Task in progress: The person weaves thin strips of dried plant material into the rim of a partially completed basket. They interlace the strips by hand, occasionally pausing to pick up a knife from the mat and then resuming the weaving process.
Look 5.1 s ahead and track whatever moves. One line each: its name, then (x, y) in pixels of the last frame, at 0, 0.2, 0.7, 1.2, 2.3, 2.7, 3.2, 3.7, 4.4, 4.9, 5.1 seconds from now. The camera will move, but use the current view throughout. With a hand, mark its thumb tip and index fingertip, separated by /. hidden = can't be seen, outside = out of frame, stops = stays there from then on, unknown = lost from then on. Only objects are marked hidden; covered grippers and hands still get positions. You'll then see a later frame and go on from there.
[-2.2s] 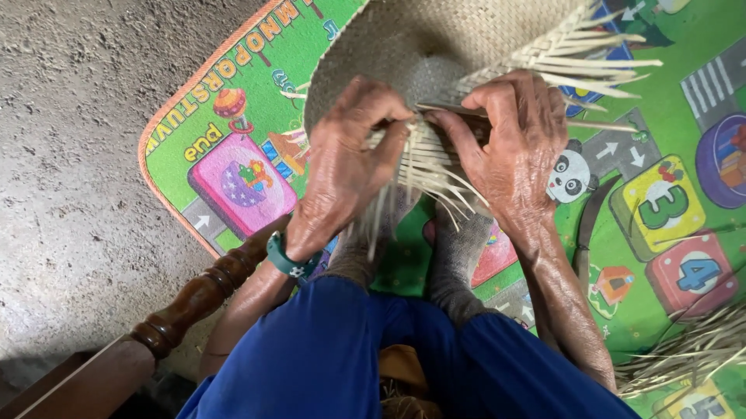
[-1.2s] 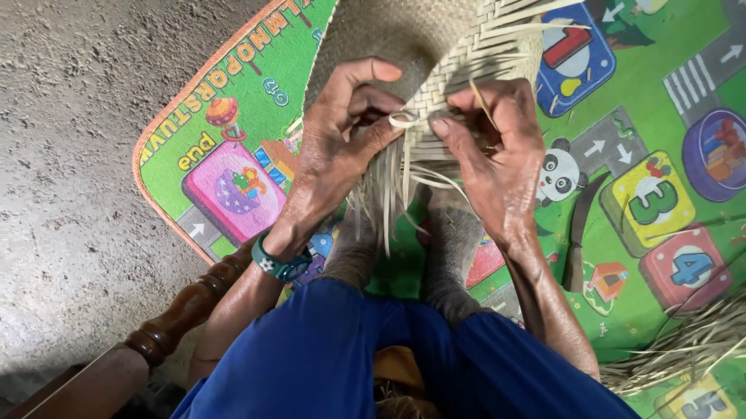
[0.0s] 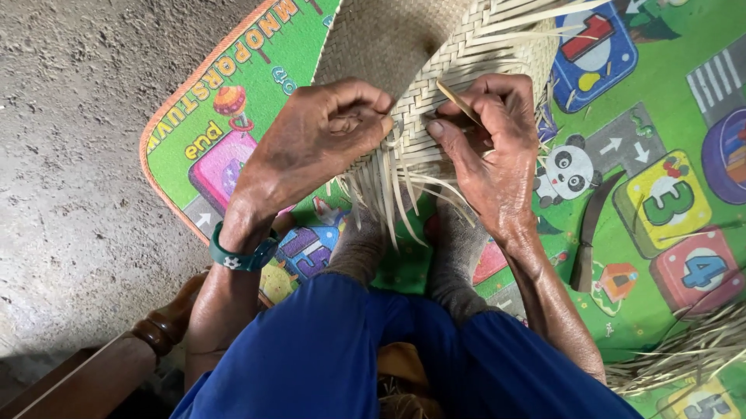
woven straw basket: (431, 81) (431, 83) (433, 86) (435, 86) (434, 90) (434, 90) (444, 91) (447, 94) (439, 88) stops
thin pointed bamboo stick: (459, 104) (456, 108) (452, 111) (458, 115) (456, 121) (479, 164) (475, 156) (477, 147) (459, 140) (464, 152) (469, 146)
left hand: (389, 123)/(390, 122) (390, 138)/(388, 147) (391, 133)/(383, 148) (380, 134)/(391, 151) (397, 145)/(358, 141) (410, 145)/(406, 152) (443, 150)/(447, 155) (438, 147)/(447, 150) (429, 138)/(438, 139) (419, 153)/(429, 158) (423, 154)/(446, 149)
right hand: (433, 119)/(456, 125) (430, 123)/(448, 118) (431, 126)/(438, 115) (435, 129)/(445, 118) (431, 132)/(442, 121) (456, 152)/(460, 143) (453, 152)/(463, 133) (448, 152)/(461, 131) (458, 132)/(457, 124) (468, 144)/(451, 141) (460, 140)/(469, 142)

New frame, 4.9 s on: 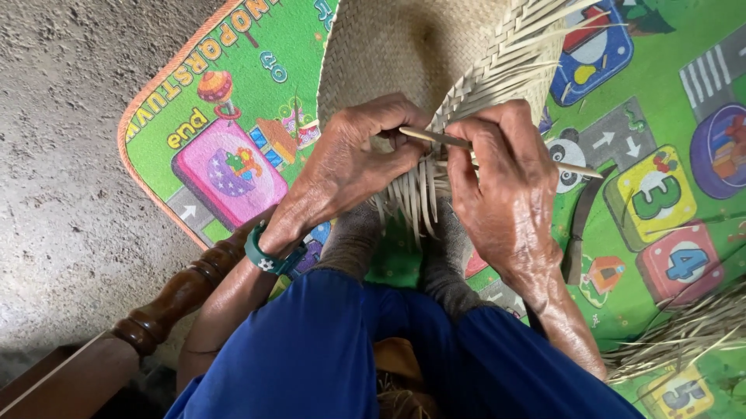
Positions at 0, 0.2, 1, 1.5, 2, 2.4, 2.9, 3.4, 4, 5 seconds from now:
woven straw basket: (437, 79) (441, 80) (438, 80) (434, 81) (434, 82) (440, 81) (438, 80) (430, 80) (427, 76) (397, 59)
thin pointed bamboo stick: (466, 144) (470, 138) (466, 147) (494, 136) (494, 144) (508, 138) (522, 129) (497, 129) hidden (540, 161)
left hand: (419, 145)/(429, 150) (423, 146)/(448, 141) (431, 130)/(443, 142) (444, 126)/(426, 152) (452, 155)/(390, 155) (433, 147)/(399, 165) (430, 158)/(419, 139) (426, 139)/(414, 137) (389, 121)/(385, 106) (356, 94)/(347, 132)
right hand: (470, 136)/(453, 133) (461, 132)/(470, 135) (456, 153)/(464, 147) (494, 128)/(503, 134) (466, 142)/(471, 134) (483, 134)/(472, 144) (490, 125)/(521, 164) (463, 137)/(471, 132) (525, 122)/(528, 127) (507, 154)/(501, 140)

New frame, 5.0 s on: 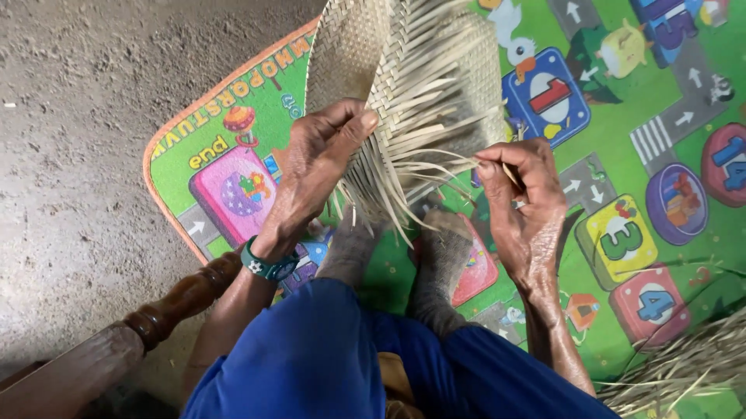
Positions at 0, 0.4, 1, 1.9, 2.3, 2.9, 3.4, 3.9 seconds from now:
woven straw basket: (406, 93) (541, 170) (657, 159) (630, 156) (622, 132) hidden hidden outside
thin pointed bamboo stick: (508, 172) (668, 155) (728, 187) hidden hidden hidden hidden hidden
curved knife with wooden handle: (568, 230) (568, 230) (568, 230) (568, 230) (564, 263) (603, 246) stops
left hand: (374, 115)/(364, 143) (567, 143)/(525, 157) (650, 158)/(641, 137) (626, 92)/(604, 101) (604, 105)/(628, 43) unknown
right hand: (483, 165)/(480, 157) (619, 153)/(649, 112) (709, 176)/(711, 178) (727, 284)/(720, 301) (563, 300)/(578, 303) (629, 242)/(619, 236) (573, 120)/(564, 105) (400, 202)/(413, 165)

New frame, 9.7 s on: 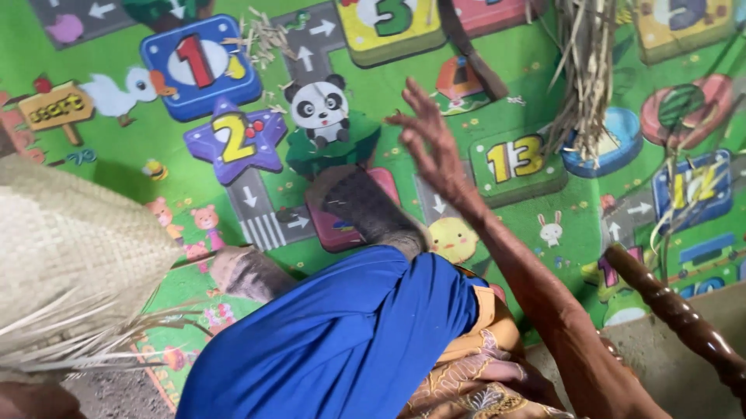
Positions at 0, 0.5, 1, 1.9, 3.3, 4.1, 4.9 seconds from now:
woven straw basket: hidden hidden (67, 270) outside (36, 396) outside outside
thin pointed bamboo stick: hidden hidden hidden hidden (128, 81) outside outside
right hand: (401, 136)/(385, 118) (444, 216)/(483, 175) (320, 114)/(353, 60) (214, 241)/(193, 244) (166, 95)/(189, 86) outside (34, 377)/(26, 414)

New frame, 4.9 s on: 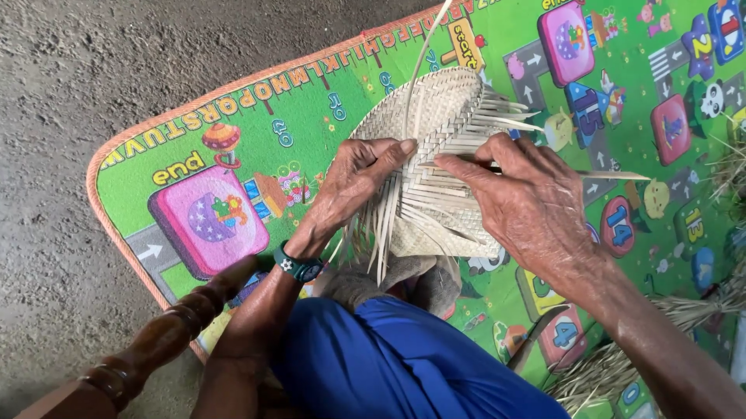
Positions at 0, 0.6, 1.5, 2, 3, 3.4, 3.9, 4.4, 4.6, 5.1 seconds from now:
woven straw basket: (429, 163) (433, 164) (431, 164) (429, 160) (433, 158) (436, 160) (438, 159) (440, 160) (443, 160) (444, 164)
thin pointed bamboo stick: (548, 173) (566, 182) (590, 168) (577, 189) (578, 188) (567, 171) (553, 182) (544, 184) (538, 184) (549, 177)
left hand: (413, 144)/(371, 172) (417, 146)/(376, 171) (427, 148)/(397, 178) (429, 144)/(391, 171) (434, 148)/(408, 177) (442, 151)/(410, 178) (443, 148)/(416, 174) (396, 231)/(425, 228) (387, 152)/(395, 141) (452, 180)/(442, 191)
right hand: (489, 175)/(442, 157) (504, 177)/(448, 161) (507, 165)/(457, 161) (494, 175)/(467, 166) (503, 172)/(465, 161) (492, 166)/(467, 165) (470, 171)/(478, 176) (474, 170)/(474, 170) (484, 173)/(474, 162) (490, 177)/(483, 171)

